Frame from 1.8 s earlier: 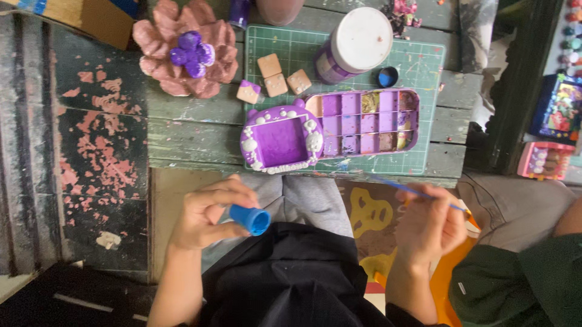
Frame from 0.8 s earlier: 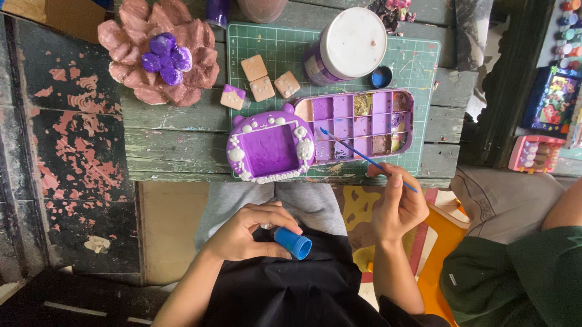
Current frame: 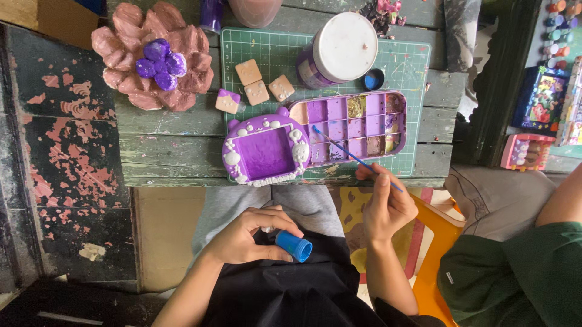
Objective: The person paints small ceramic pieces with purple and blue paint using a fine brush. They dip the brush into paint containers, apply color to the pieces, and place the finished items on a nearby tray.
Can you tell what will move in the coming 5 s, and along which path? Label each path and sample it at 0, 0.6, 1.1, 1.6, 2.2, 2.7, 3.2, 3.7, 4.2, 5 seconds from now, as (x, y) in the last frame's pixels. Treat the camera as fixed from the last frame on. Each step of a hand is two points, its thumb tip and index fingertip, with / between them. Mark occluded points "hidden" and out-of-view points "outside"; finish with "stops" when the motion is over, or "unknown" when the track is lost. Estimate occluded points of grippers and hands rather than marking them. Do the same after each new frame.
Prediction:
thin blue paintbrush: (357, 159) (350, 168) (346, 170) (346, 175) (343, 176) (355, 178) (359, 173) (358, 167) (364, 171) (386, 174)
left hand: (288, 264)/(297, 237) (289, 262)/(297, 238) (291, 261)/(298, 236) (293, 261)/(300, 237) (295, 264)/(304, 239) (295, 262)/(303, 237) (294, 261)/(303, 237) (293, 261)/(301, 237) (292, 259)/(300, 235) (286, 252)/(296, 227)
right hand: (383, 175)/(377, 164) (364, 192)/(363, 180) (363, 196)/(359, 183) (348, 197)/(349, 182) (348, 194)/(346, 182) (364, 197)/(361, 185) (372, 187)/(367, 175) (371, 183)/(364, 172) (380, 187)/(374, 175) (409, 185)/(397, 178)

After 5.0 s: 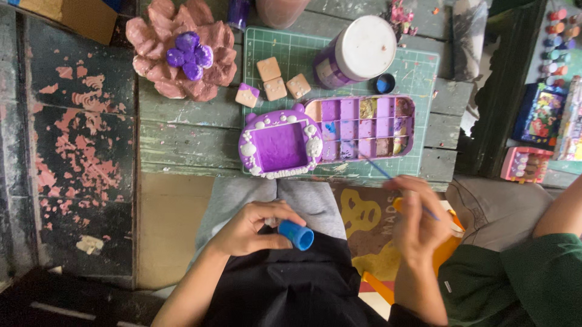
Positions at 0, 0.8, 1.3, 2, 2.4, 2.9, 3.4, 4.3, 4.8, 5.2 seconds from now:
thin blue paintbrush: (391, 179) (339, 268) (366, 234) (379, 162) (378, 163) (376, 159) (377, 167) (389, 146) (390, 141) (399, 134)
right hand: (413, 190)/(402, 183) (336, 271)/(336, 261) (395, 232)/(377, 232) (403, 171)/(390, 165) (402, 173)/(391, 168) (396, 170)/(390, 161) (395, 178)/(388, 169) (404, 144)/(400, 141) (411, 137)/(404, 135) (416, 132)/(406, 130)

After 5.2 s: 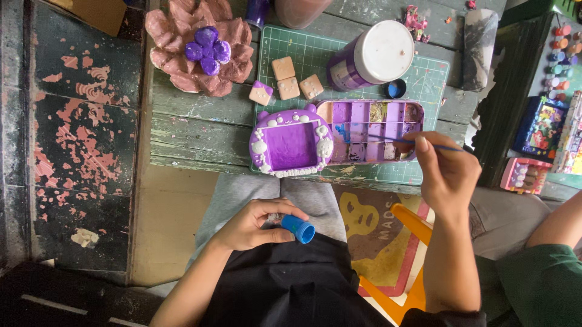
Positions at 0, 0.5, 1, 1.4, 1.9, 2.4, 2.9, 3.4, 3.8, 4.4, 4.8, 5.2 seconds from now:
thin blue paintbrush: (405, 141) (398, 135) (410, 135) (413, 145) (385, 262) (350, 255) (361, 240) (413, 187) (376, 167) (371, 172) (372, 177) (441, 218)
right hand: (422, 140)/(411, 137) (421, 135)/(413, 131) (428, 136)/(417, 131) (432, 150)/(425, 143) (399, 267)/(393, 258) (352, 253)/(345, 247) (366, 240)/(358, 236) (449, 185)/(428, 188) (394, 172)/(388, 168) (382, 184)/(378, 173) (380, 195)/(375, 178) (451, 214)/(442, 205)

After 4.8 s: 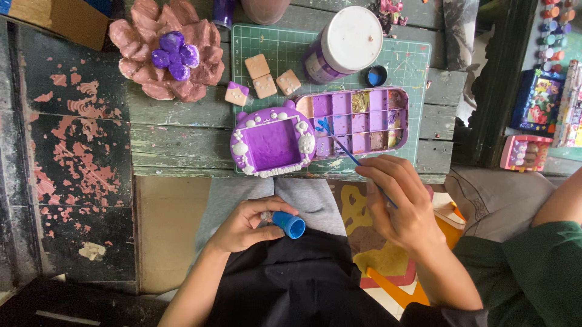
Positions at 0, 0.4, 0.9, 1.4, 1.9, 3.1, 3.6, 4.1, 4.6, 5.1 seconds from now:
thin blue paintbrush: (360, 166) (431, 201) (341, 265) (351, 241) (433, 195) (360, 162) (382, 164) (383, 149) (376, 146) (364, 155)
right hand: (370, 183)/(363, 167) (443, 197)/(434, 188) (342, 265)/(343, 258) (367, 241)/(357, 237) (453, 195)/(433, 194) (373, 172)/(366, 162) (400, 177)/(391, 165) (403, 150)/(391, 147) (398, 151)/(389, 146) (376, 163)/(374, 157)

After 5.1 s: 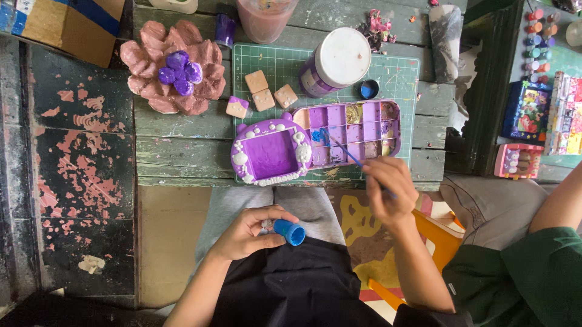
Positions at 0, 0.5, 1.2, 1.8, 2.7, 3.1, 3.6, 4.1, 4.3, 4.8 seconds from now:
small blue paint pot: (289, 232) (288, 232) (288, 233) (291, 224) (298, 214) (289, 221) (278, 229) (284, 244) (286, 248) (289, 244)
thin blue paintbrush: (359, 163) (358, 161) (356, 157) (356, 152) stops
black paint pot cap: (368, 89) (368, 89) (368, 89) (367, 86) (317, 216) (305, 224) (294, 231) (301, 238) (304, 245) (309, 241)
small crumpled white tissue: (267, 225) (266, 226) (266, 226) (270, 219) (276, 217) (265, 225) (250, 233) (255, 251) (252, 255) (252, 255)
left hand: (284, 245)/(294, 223) (283, 246)/(292, 224) (282, 245)/(291, 223) (285, 237)/(291, 214) (296, 220)/(304, 207) (291, 229)/(295, 212) (281, 238)/(279, 222) (289, 257)/(284, 232) (289, 261)/(279, 235) (289, 257)/(279, 234)
right hand: (372, 172)/(370, 166) (369, 170)/(369, 167) (361, 167)/(362, 161) (357, 88)/(364, 69) (326, 232)/(317, 204) (313, 238)/(306, 212) (299, 241)/(296, 222) (304, 249)/(301, 225) (307, 254)/(300, 230) (310, 251)/(306, 226)

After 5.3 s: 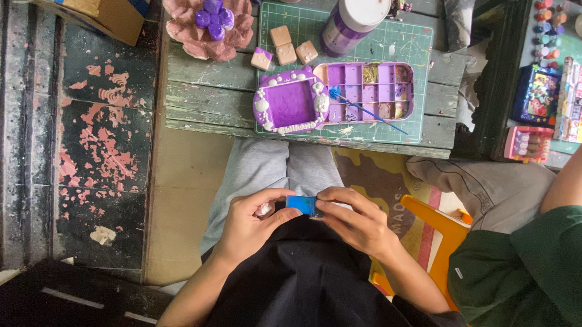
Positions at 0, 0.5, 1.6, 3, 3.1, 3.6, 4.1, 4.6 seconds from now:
small blue paint pot: (301, 205) (301, 204) (315, 204) (321, 192) (322, 191) (384, 136) (315, 31) (310, 38)
black paint pot cap: (318, 207) (318, 204) (333, 208) (337, 194) (337, 194) (407, 143) (323, 29) (317, 32)
small crumpled white tissue: (264, 210) (267, 209) (282, 203) (293, 191) (293, 189) (290, 181) (271, 191) (270, 194)
left hand: (297, 212)/(294, 194) (299, 214)/(294, 195) (312, 213)/(310, 195) (323, 202)/(321, 180) (323, 199)/(321, 177) (328, 206)/(318, 157) (302, 193)/(300, 178) (298, 192)/(298, 181)
right hand: (320, 216)/(321, 202) (319, 215)/(321, 194) (334, 219)/(341, 197) (338, 197)/(337, 187) (339, 195)/(333, 194) (392, 151)/(413, 124) (315, 42)/(331, 17) (412, 64)/(431, 53)

